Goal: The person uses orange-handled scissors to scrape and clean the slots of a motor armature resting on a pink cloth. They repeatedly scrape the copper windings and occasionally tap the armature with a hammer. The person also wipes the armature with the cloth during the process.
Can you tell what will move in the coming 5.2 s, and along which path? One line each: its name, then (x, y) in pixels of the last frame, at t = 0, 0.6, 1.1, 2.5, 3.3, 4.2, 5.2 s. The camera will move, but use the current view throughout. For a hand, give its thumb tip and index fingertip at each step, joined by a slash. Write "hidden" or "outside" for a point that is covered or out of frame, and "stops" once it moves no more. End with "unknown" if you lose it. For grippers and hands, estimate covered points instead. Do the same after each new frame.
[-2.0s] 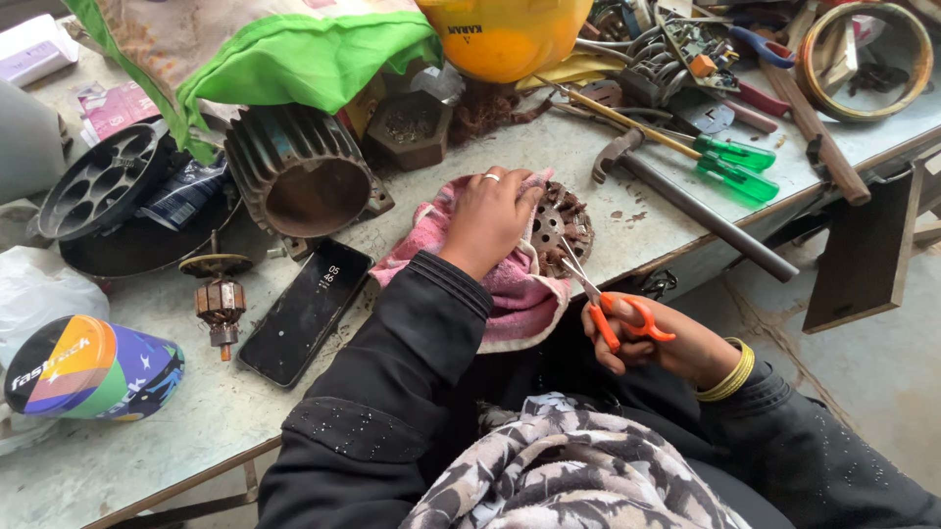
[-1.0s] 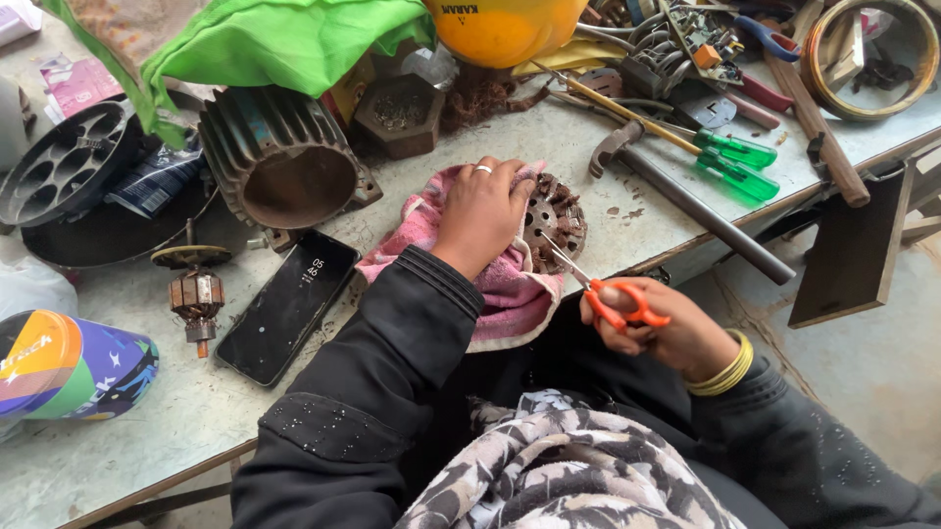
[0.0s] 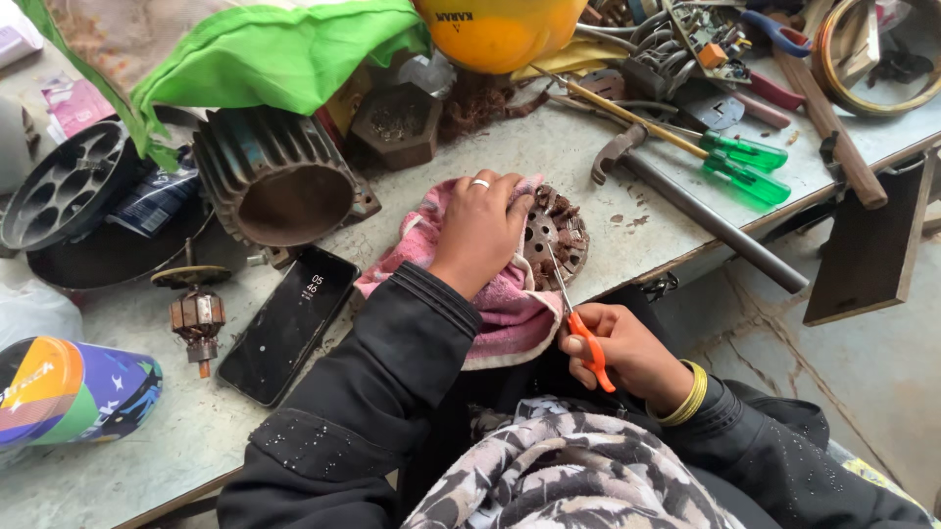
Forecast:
orange-handled scissors: (576, 322) (580, 320) (576, 330) (579, 329) (573, 325) (574, 312) (608, 378)
claw hammer: (691, 204) (691, 204) (691, 204) (697, 234) (683, 216) (688, 222) (688, 222)
pink cloth: (473, 284) (449, 286) (449, 286) (449, 286) (449, 286) (464, 278) (467, 296)
round slotted motor armature: (550, 235) (557, 239) (557, 239) (557, 239) (557, 239) (540, 228) (558, 255)
left hand: (529, 201)/(518, 181) (621, 421)/(629, 341) (588, 377)/(626, 352) (598, 367)/(609, 334) (610, 371)/(588, 336) (536, 171)/(514, 183) (555, 204)/(531, 203)
right hand: (570, 343)/(565, 344) (572, 325)/(559, 336) (621, 348)/(581, 330) (744, 331)/(762, 274) (685, 273)/(683, 238) (566, 338)/(570, 332) (614, 420)/(596, 392)

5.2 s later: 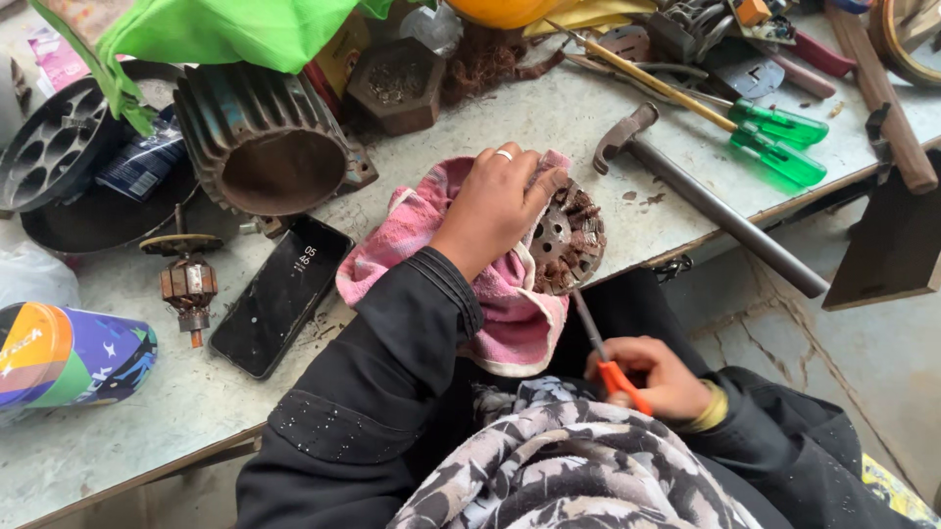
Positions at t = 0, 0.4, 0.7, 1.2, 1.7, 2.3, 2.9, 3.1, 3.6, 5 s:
orange-handled scissors: (607, 364) (611, 345) (613, 351) (609, 345) (591, 335) (610, 356) (639, 297) (630, 295) (634, 303) (605, 312)
left hand: (560, 180)/(535, 177) (560, 183)/(539, 170) (559, 183)/(536, 178) (556, 186)/(530, 185) (552, 179)/(521, 183) (549, 181)/(522, 182) (598, 241)/(608, 209) (591, 228)/(593, 209) (558, 187)/(558, 176) (544, 179)/(510, 190)
right hand: (611, 408)/(594, 378) (602, 378)/(598, 364) (597, 388)/(619, 344) (594, 385)/(618, 352) (574, 362)/(597, 342) (585, 396)/(612, 370) (626, 324)/(623, 325) (615, 322)/(612, 321) (633, 338)/(601, 309) (617, 317)/(598, 349)

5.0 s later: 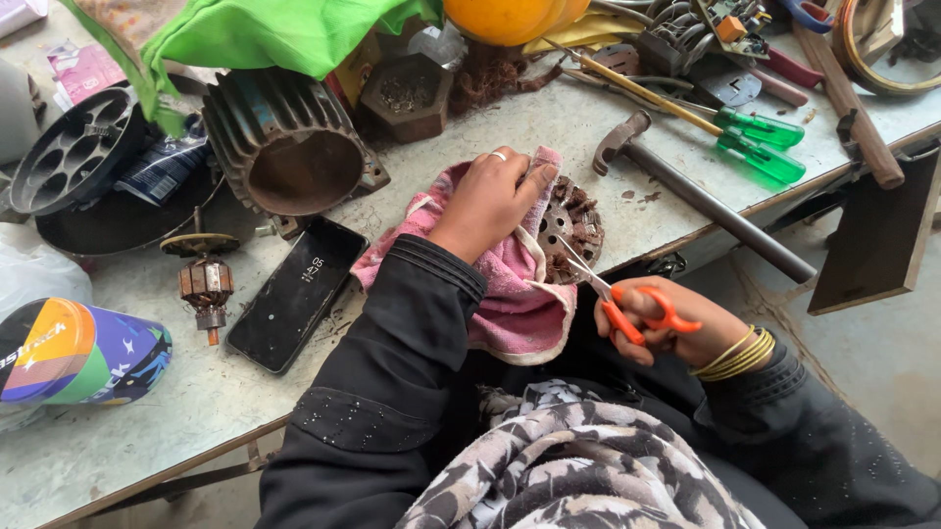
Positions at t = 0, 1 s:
right hand: (627, 297)/(608, 333) (596, 319)/(584, 326)

